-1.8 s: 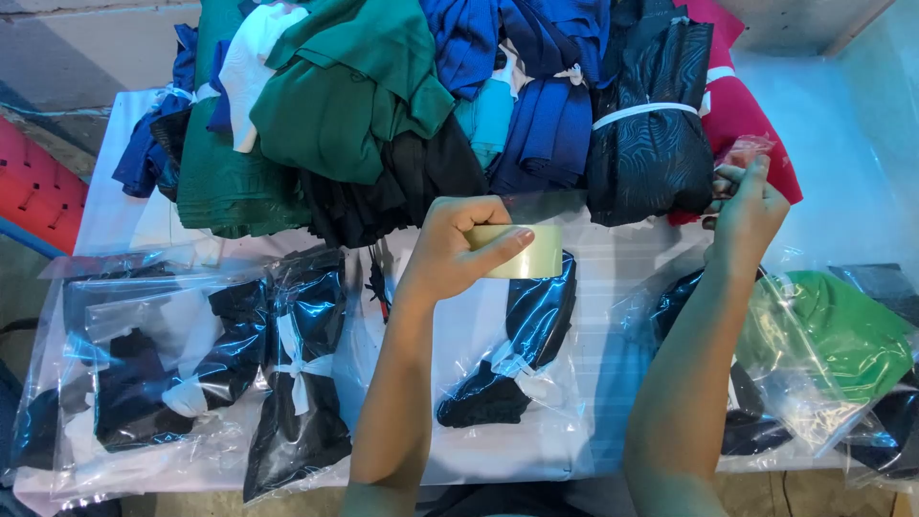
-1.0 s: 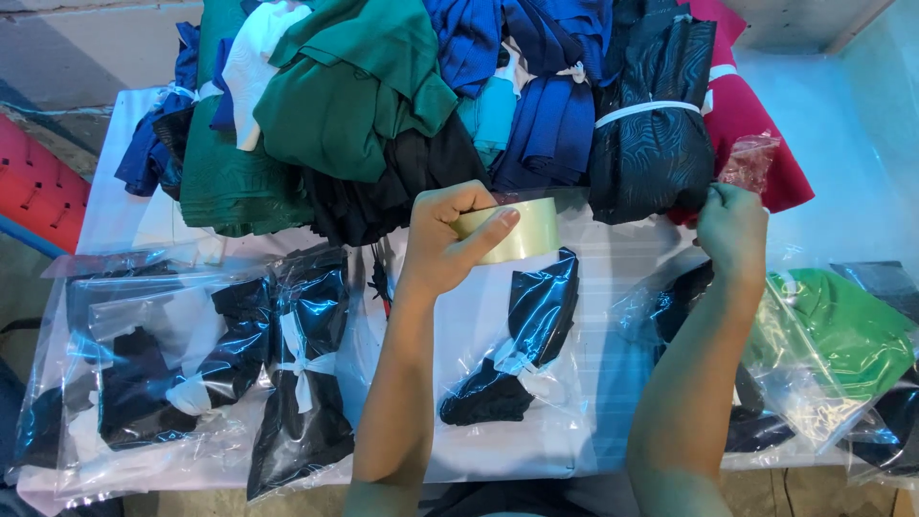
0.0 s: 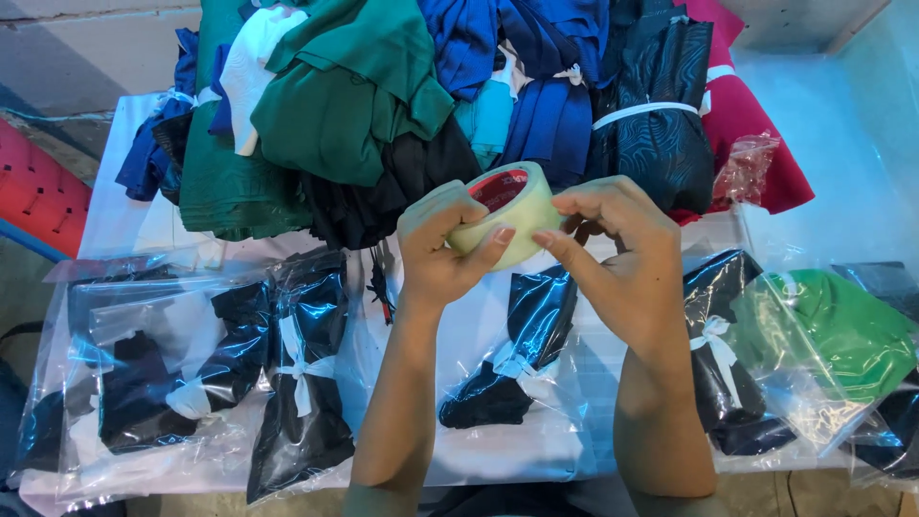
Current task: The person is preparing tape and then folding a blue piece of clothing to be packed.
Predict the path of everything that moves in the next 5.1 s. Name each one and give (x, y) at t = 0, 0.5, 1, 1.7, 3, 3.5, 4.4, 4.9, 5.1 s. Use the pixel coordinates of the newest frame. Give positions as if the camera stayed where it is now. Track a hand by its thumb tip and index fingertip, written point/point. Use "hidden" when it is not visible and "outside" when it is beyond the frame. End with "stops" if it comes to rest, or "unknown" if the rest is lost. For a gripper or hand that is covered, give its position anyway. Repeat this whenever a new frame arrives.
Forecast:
roll of clear packing tape: (508, 214) (510, 217) (516, 233) (506, 280) (505, 317) (496, 326) (473, 326) (467, 333) (465, 336)
left hand: (507, 234)/(486, 211) (531, 233)/(503, 228) (539, 252)/(518, 229) (519, 306)/(522, 251) (496, 370)/(558, 281) (482, 377)/(566, 281) (455, 387)/(550, 263) (441, 388)/(545, 269) (432, 395)/(541, 278)
right hand: (536, 231)/(550, 199) (554, 220)/(550, 213) (564, 235)/(557, 226) (561, 265)/(562, 252) (606, 262)/(611, 238) (603, 257)/(607, 234) (589, 254)/(591, 231) stops

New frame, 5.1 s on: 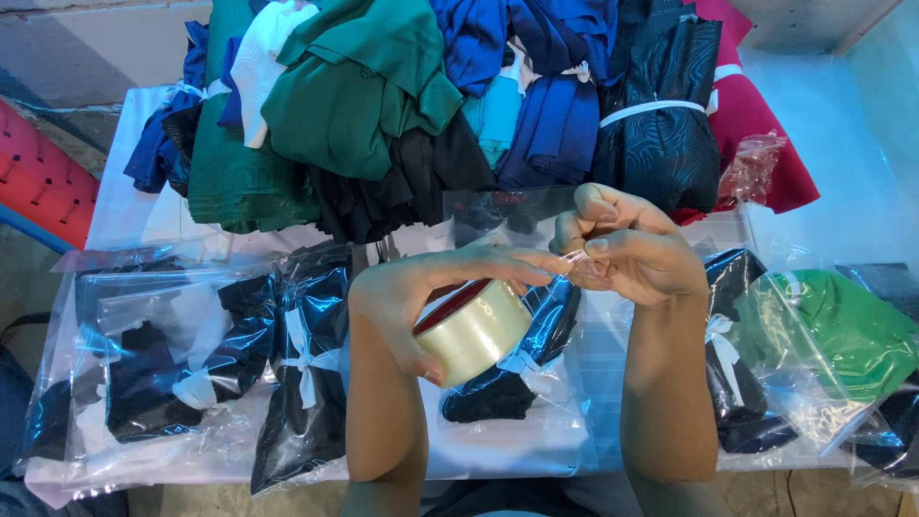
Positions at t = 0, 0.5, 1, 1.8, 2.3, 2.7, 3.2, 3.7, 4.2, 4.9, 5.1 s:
roll of clear packing tape: (472, 329) (521, 344) (586, 313) (600, 296) (585, 287) (560, 289) (536, 309) (548, 311) (507, 261) (471, 220) (480, 218)
left hand: (441, 386)/(550, 272) (468, 384)/(568, 327) (582, 333)/(586, 296) (561, 289)/(565, 227) (608, 322)/(591, 261) (581, 291)/(578, 261) (544, 319)/(560, 290) (574, 333)/(592, 315) (506, 251)/(520, 235) (465, 178)/(479, 168) (476, 183)/(488, 168)
right hand: (592, 249)/(599, 225) (604, 283)/(635, 267) (643, 272)/(676, 260) (661, 270)/(697, 261) (621, 261)/(644, 249) (651, 264)/(678, 239) (592, 296)/(616, 263) (601, 287)/(627, 276) (574, 213)/(565, 208) (407, 330)/(407, 314) (422, 324)/(427, 322)

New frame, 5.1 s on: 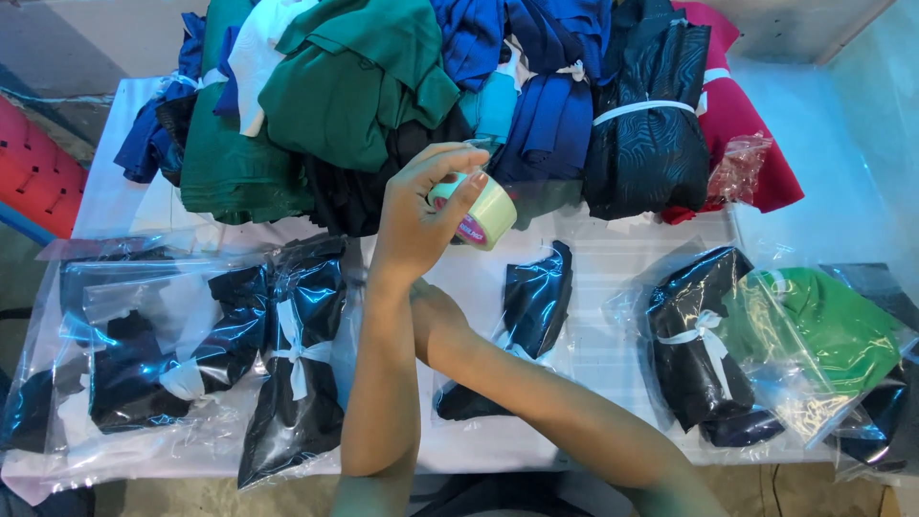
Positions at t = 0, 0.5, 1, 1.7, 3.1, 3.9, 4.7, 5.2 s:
roll of clear packing tape: (477, 210) (489, 218) (508, 221) (516, 234) (522, 241) (474, 273) stops
black thread snips: hidden (570, 239) (617, 172) (583, 198) (586, 197) (557, 239) (528, 252) (528, 252)
left hand: (474, 173)/(486, 159) (467, 176)/(498, 171) (479, 191)/(516, 176) (498, 206)/(537, 192) (519, 223)/(555, 197) (485, 175)/(519, 166) (574, 238)/(594, 231) (547, 225)/(562, 216)
right hand: (415, 320)/(420, 318) (593, 273)/(617, 275) (632, 202)/(621, 174) (587, 219)/(572, 188) (578, 212)/(559, 192) (553, 253)/(539, 228) (587, 211)/(574, 222) (805, 189)/(801, 193)

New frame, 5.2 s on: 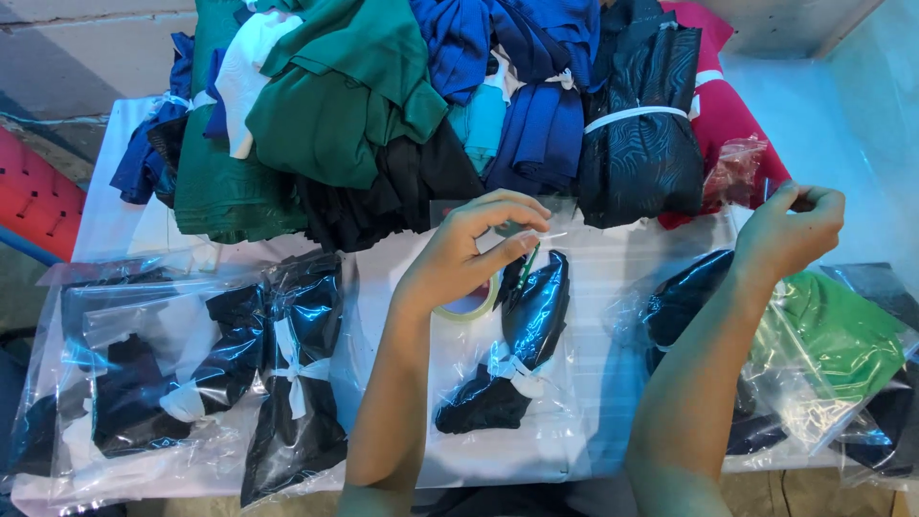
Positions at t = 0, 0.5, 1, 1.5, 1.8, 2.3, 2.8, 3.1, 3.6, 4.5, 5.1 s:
roll of clear packing tape: (464, 290) (464, 290) (464, 290) (458, 284) (484, 270) (528, 204) (534, 205) (530, 203) (528, 204) (521, 235) (525, 259)
left hand: (534, 238)/(549, 228) (539, 243)/(554, 233) (525, 250)/(522, 241) (452, 266)/(456, 256) (459, 253)/(452, 273) (553, 245)/(543, 200) (541, 225)/(546, 204) (537, 215)/(544, 202) (537, 212)/(539, 206) (499, 201)/(503, 211) (524, 224)/(525, 218)
right hand: (801, 187)/(797, 191) (722, 174)/(725, 176) (723, 181)/(718, 211) (544, 262)/(524, 227) (487, 321)/(458, 266) (568, 206)/(546, 200) (576, 200)/(543, 192) (574, 202)/(536, 188) (565, 214)/(532, 189) (551, 244)/(522, 223) (536, 228)/(520, 216)

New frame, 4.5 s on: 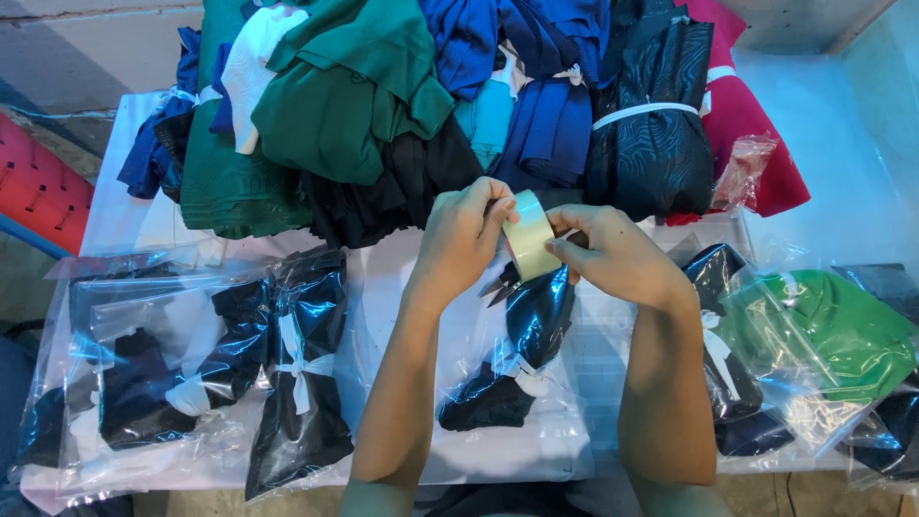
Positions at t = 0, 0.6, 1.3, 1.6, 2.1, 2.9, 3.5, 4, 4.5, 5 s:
roll of clear packing tape: (528, 236) (531, 261) (545, 267) (548, 272) (541, 285) (539, 289) (545, 281) (569, 227) (560, 283) (547, 264)
left hand: (505, 200)/(510, 210) (531, 223)/(531, 217) (555, 272)/(553, 191) (561, 285)/(575, 207) (560, 282)/(581, 274) (552, 296)/(574, 250) (551, 296)/(579, 243) (567, 272)/(575, 256) (579, 278)/(594, 250) (550, 248)/(568, 207)
right hand: (557, 244)/(529, 222) (543, 228)/(527, 216) (571, 216)/(556, 217) (584, 214)/(565, 215) (572, 224)/(553, 226) (590, 210)/(571, 217) (587, 215)/(570, 212) (589, 208)/(579, 199) (585, 222)/(576, 220) (591, 229)/(588, 164)

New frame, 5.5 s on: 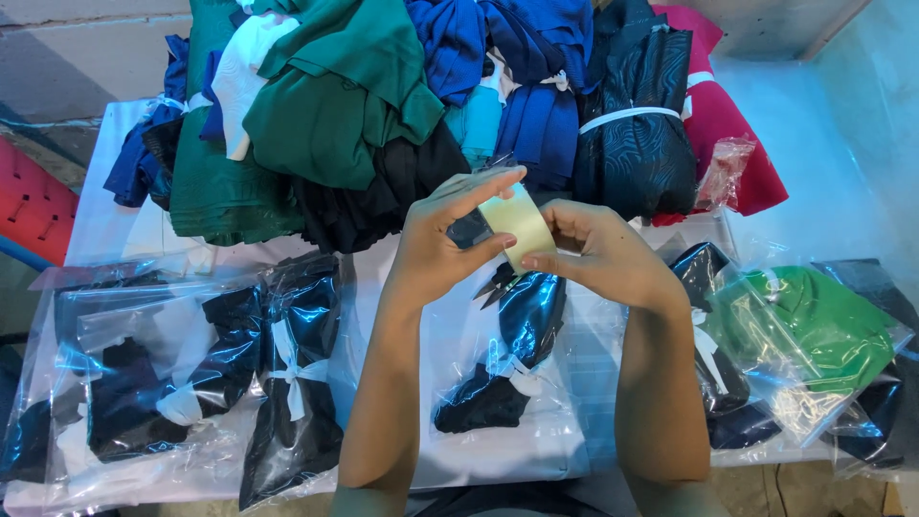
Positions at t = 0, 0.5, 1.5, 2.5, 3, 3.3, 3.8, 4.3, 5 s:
roll of clear packing tape: (515, 228) (512, 226) (489, 216) (524, 260) (523, 264) (507, 265) (478, 292) (478, 292) (407, 308)
black thread snips: (498, 284) (498, 284) (601, 187) (561, 221) (552, 226) (548, 224) (555, 212) (507, 265) (440, 246)
cut strip of clear tape: hidden hidden hidden hidden hidden hidden (489, 167) (461, 164) (418, 144)
left hand: (518, 234)/(521, 171) (512, 233)/(505, 166) (492, 224)/(482, 165) (523, 260)/(541, 212) (524, 259)/(543, 213) (522, 254)/(542, 204) (513, 226)/(508, 156) (468, 186)/(484, 150) (422, 183)/(423, 133)
right hand: (521, 260)/(513, 236) (527, 261)/(518, 241) (586, 212)/(589, 180) (564, 223)/(551, 201) (553, 230)/(537, 207) (545, 228)/(534, 210) (565, 214)/(552, 198) (513, 299)/(484, 243) (415, 261)/(459, 279)

